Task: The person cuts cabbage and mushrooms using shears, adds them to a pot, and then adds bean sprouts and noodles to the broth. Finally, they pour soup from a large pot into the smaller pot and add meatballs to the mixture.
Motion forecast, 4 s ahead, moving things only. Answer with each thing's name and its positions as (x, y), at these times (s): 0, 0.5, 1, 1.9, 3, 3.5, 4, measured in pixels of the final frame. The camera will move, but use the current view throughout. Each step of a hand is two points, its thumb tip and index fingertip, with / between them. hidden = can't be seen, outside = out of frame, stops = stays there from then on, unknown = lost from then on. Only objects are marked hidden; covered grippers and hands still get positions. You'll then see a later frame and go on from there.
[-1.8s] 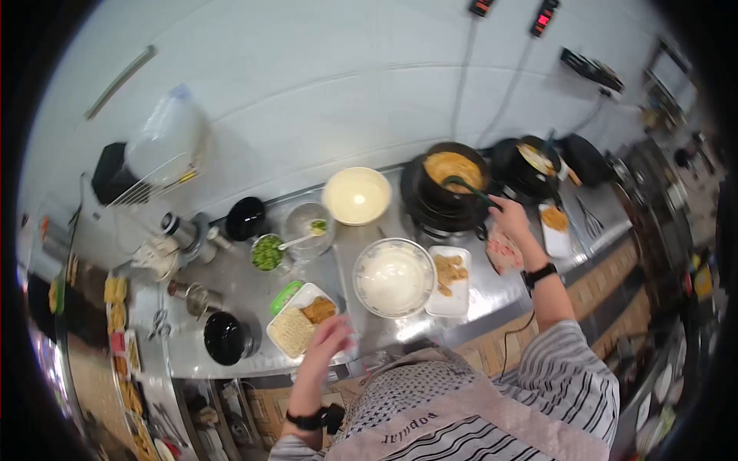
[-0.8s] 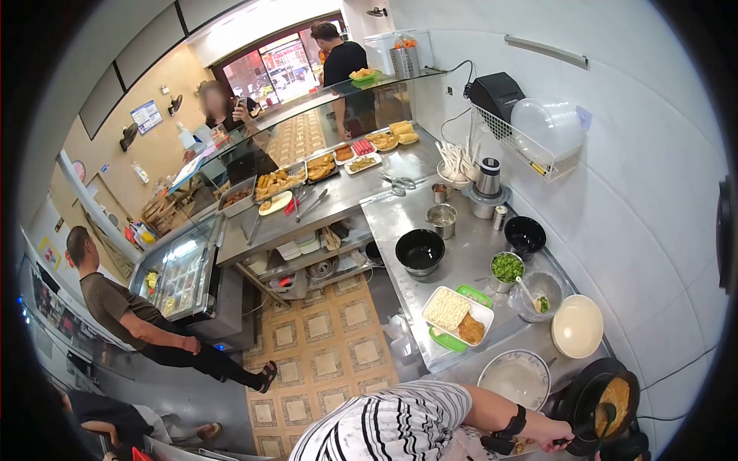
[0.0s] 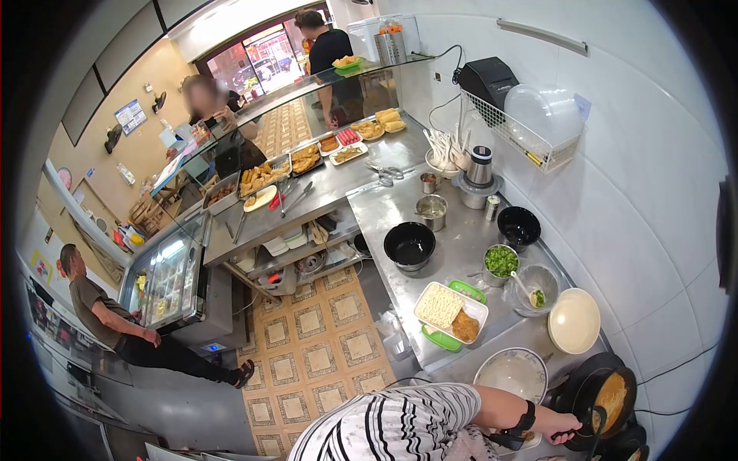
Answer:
black saucepan: (604, 402) (605, 404) (606, 405) (618, 409) (618, 410) (617, 408) (611, 400)
green plastic ladle: (600, 424) (612, 413) (602, 426) (621, 422) (619, 421) (614, 420) (610, 418)
left hand: (581, 426)/(572, 433) (581, 426)/(570, 432) (578, 427)/(570, 428) (585, 424)/(585, 428) (585, 423)/(585, 428) (586, 425)/(586, 429) (572, 425)/(567, 418)
right hand: outside/(593, 457) (602, 439)/(611, 431) (610, 458)/outside (595, 454)/(609, 445) (582, 450)/(603, 439) (584, 444)/(598, 435) (581, 447)/(593, 438)

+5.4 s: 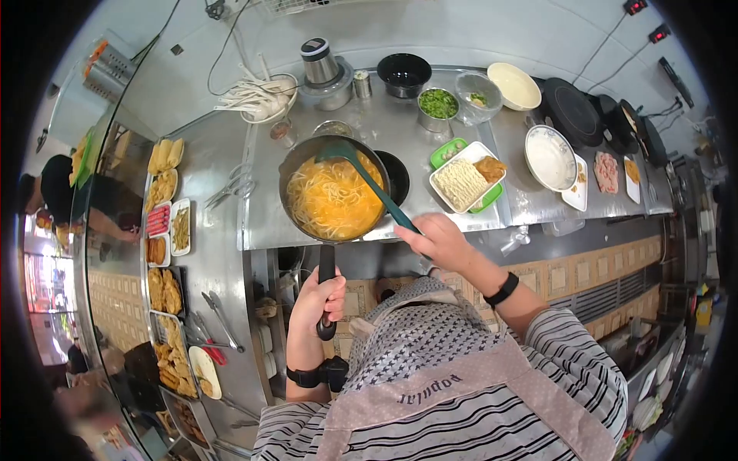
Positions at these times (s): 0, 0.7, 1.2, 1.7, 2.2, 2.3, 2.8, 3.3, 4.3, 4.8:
black saucepan: (333, 189) (339, 175) (336, 169) (332, 165) (336, 161) (338, 160) (340, 155) (339, 151) (325, 167) (319, 169)
green plastic ladle: (368, 181) (382, 202) (373, 194) (367, 194) (368, 195) (369, 192) (367, 191) (369, 193) (360, 203) (352, 206)
left hand: (343, 279)/(335, 276) (360, 256)/(351, 257) (367, 251)/(357, 251) (366, 248)/(358, 248) (367, 244)/(359, 246) (368, 243)/(361, 245) (371, 242)/(364, 243) (375, 241)/(367, 241) (373, 248)/(364, 248) (367, 250)/(358, 249)
right hand: (416, 243)/(403, 230) (395, 253)/(398, 245) (387, 257)/(390, 248) (379, 260)/(380, 250) (377, 260)/(377, 248) (378, 259)/(377, 247) (375, 267)/(374, 246) (372, 268)/(375, 245) (374, 272)/(374, 253) (369, 273)/(367, 255)

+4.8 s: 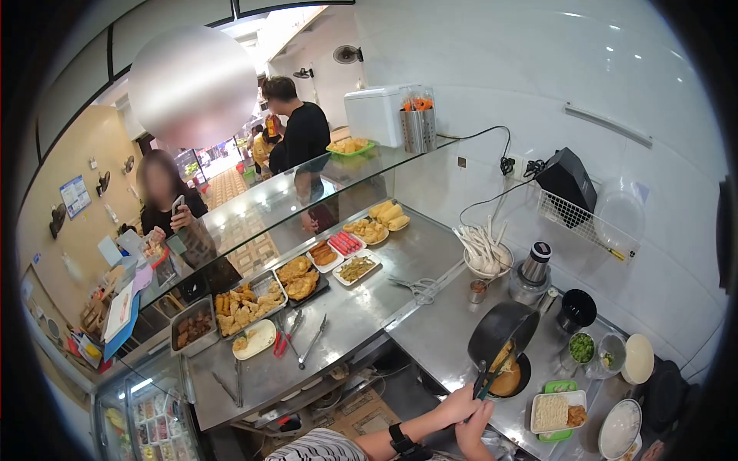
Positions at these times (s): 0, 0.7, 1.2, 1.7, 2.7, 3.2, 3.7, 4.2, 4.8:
black saucepan: (502, 335) (504, 335) (509, 335) (513, 337) (490, 338) (484, 317) (466, 300) (434, 302) (410, 303)
green plastic ladle: (494, 371) (493, 371) (497, 372) (502, 371) (479, 359) (470, 335) (457, 325) (425, 322) (405, 324)
white plastic spoon: (610, 358) (610, 358) (610, 358) (610, 358) (610, 358) (613, 352) (616, 324) (542, 314) (500, 271)
left hand: (482, 399)/(474, 396) (482, 399)/(475, 395) (484, 400)/(475, 396) (485, 403)/(476, 397) (441, 382)/(446, 381) (444, 370)/(441, 376) (451, 356)/(438, 368) (404, 357)/(392, 365) (387, 362)/(390, 360)
right hand: (461, 415)/(472, 404) (458, 416)/(472, 406) (461, 415)/(474, 407) (456, 417)/(475, 404) (513, 384)/(513, 363) (602, 362)/(605, 355) (613, 353)/(613, 338) (543, 340)/(543, 328) (503, 292)/(500, 283)

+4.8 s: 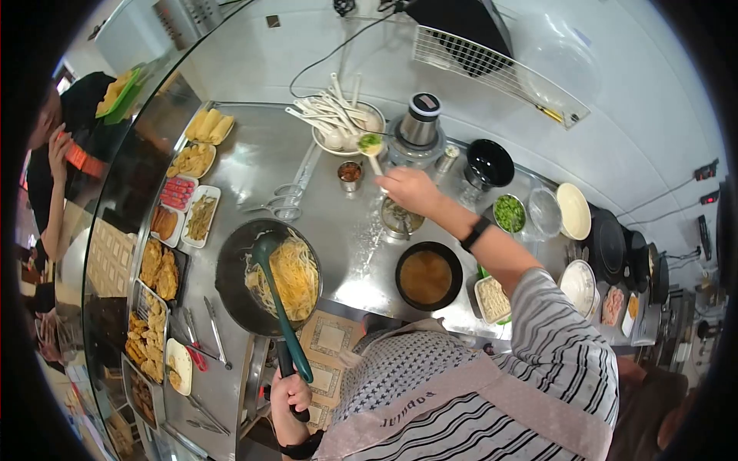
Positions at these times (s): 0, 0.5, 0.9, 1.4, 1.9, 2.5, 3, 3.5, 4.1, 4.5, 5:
black saucepan: (269, 277) (272, 281) (384, 220) (527, 222) (555, 206) (543, 183) (549, 176) (519, 215) (320, 259) (315, 235) (315, 235)
green plastic ladle: (280, 309) (282, 312) (405, 245) (555, 235) (567, 206) (560, 216) (569, 225) (561, 245) (326, 294) (318, 258) (318, 258)
white plastic spoon: (372, 151) (335, 144) stops
steel cup of minced garlic: (401, 217) (401, 217) (401, 217) (401, 217) (401, 217) (401, 217) (401, 217) (401, 217) (402, 213) (405, 212) (381, 241)
small metal spoon: (405, 225) (405, 225) (405, 225) (405, 225) (405, 225) (405, 225) (405, 225) (405, 224) (406, 223) (405, 230) (390, 258)
left hand: (294, 377)/(295, 369) (294, 376)/(294, 369) (381, 328)/(381, 322) (525, 296)/(522, 291) (563, 257)/(558, 253) (536, 236)/(534, 225) (547, 232)/(543, 220) (531, 298)/(528, 294) (322, 334)/(322, 330) (298, 282)/(280, 265) (375, 269)/(353, 245)
right hand: (391, 193)/(381, 183) (350, 176)/(350, 171) (398, 336)/(401, 296) (558, 293)/(571, 263) (587, 247)/(589, 229) (570, 240)/(569, 231) (579, 257)/(583, 242) (587, 273)/(579, 250) (423, 220)/(427, 212) (427, 215)/(428, 207) (419, 284)/(417, 253)

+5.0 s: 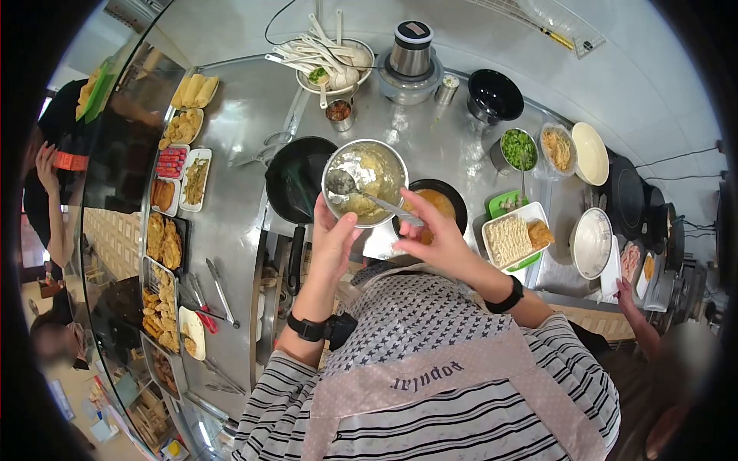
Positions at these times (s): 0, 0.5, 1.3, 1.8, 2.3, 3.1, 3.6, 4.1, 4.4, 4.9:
black saucepan: (303, 180) (303, 180) (303, 180) (303, 180) (303, 180) (303, 180) (303, 180) (303, 180) (318, 185) (514, 385)
green plastic ladle: (295, 190) (295, 190) (295, 190) (295, 190) (295, 190) (295, 190) (295, 190) (295, 190) (324, 222) (490, 419)
black plastic bowl: (436, 209) (436, 209) (436, 209) (436, 209) (432, 216) (473, 170) stops
steel cup of minced garlic: (364, 182) (387, 194) (379, 198) (409, 134) (408, 140) stops
small metal spoon: (375, 201) (391, 218) (442, 209) (417, 127) (412, 139) (412, 139) (412, 139) (412, 139) hidden hidden
thin metal garnish spoon: (522, 176) (522, 176) (522, 176) (528, 170) (543, 163) (541, 162) (513, 174) (546, 167) (546, 167) hidden
left hand: (356, 215)/(335, 189) (379, 227)/(346, 192) (360, 214)/(357, 205) (400, 147)/(401, 150) (402, 218)/(396, 213) (454, 174)/(447, 171) (454, 172)/(447, 168) (283, 231)/(271, 232) (311, 264)/(309, 263) (442, 443)/(448, 435)
right hand: (406, 230)/(402, 194) (413, 220)/(406, 217) (468, 244)/(463, 235) (522, 175)/(534, 172) (557, 168)/(549, 165) (556, 170)/(548, 165) (528, 183)/(525, 176) (548, 177)/(551, 175) (533, 262)/(532, 253) (486, 419)/(487, 412)

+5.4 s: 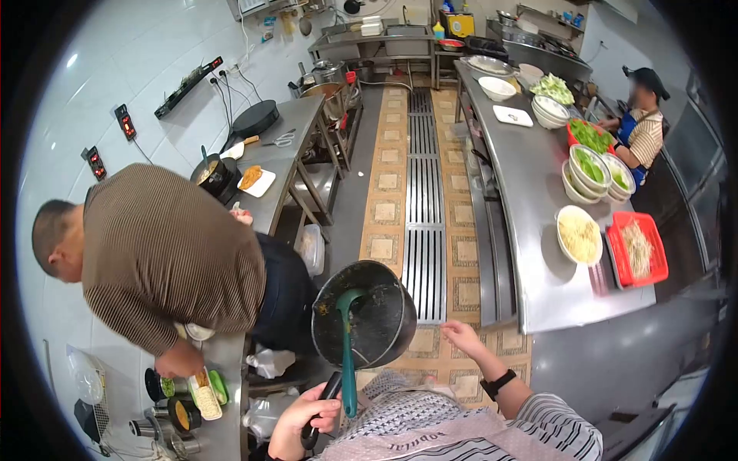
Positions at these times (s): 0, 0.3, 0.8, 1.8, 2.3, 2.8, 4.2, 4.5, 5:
black saucepan: (363, 315) (360, 226) (336, 117) (299, 106) (299, 101) (298, 100) (328, 87) stops
green plastic ladle: (347, 352) (355, 241) (339, 118) (305, 100) (306, 95) (306, 93) (333, 81) stops
long steel soup ladle: hidden hidden hidden (330, 93) (333, 81) (329, 89) (331, 59) (335, 57) (336, 61)
left hand: (337, 403)/(337, 396) (351, 263)/(347, 265) (342, 118)/(341, 123) (312, 94)/(314, 98) (316, 89)/(317, 91) (317, 88)/(316, 90) (338, 80)/(339, 82) stops
right hand: (444, 331)/(442, 329) (450, 235)/(450, 238) (459, 156)/(460, 160) (336, 94)/(337, 96) (343, 77)/(343, 79) (346, 85)/(345, 87) (350, 48)/(347, 53) (356, 46)/(353, 50) (362, 50)/(354, 52)

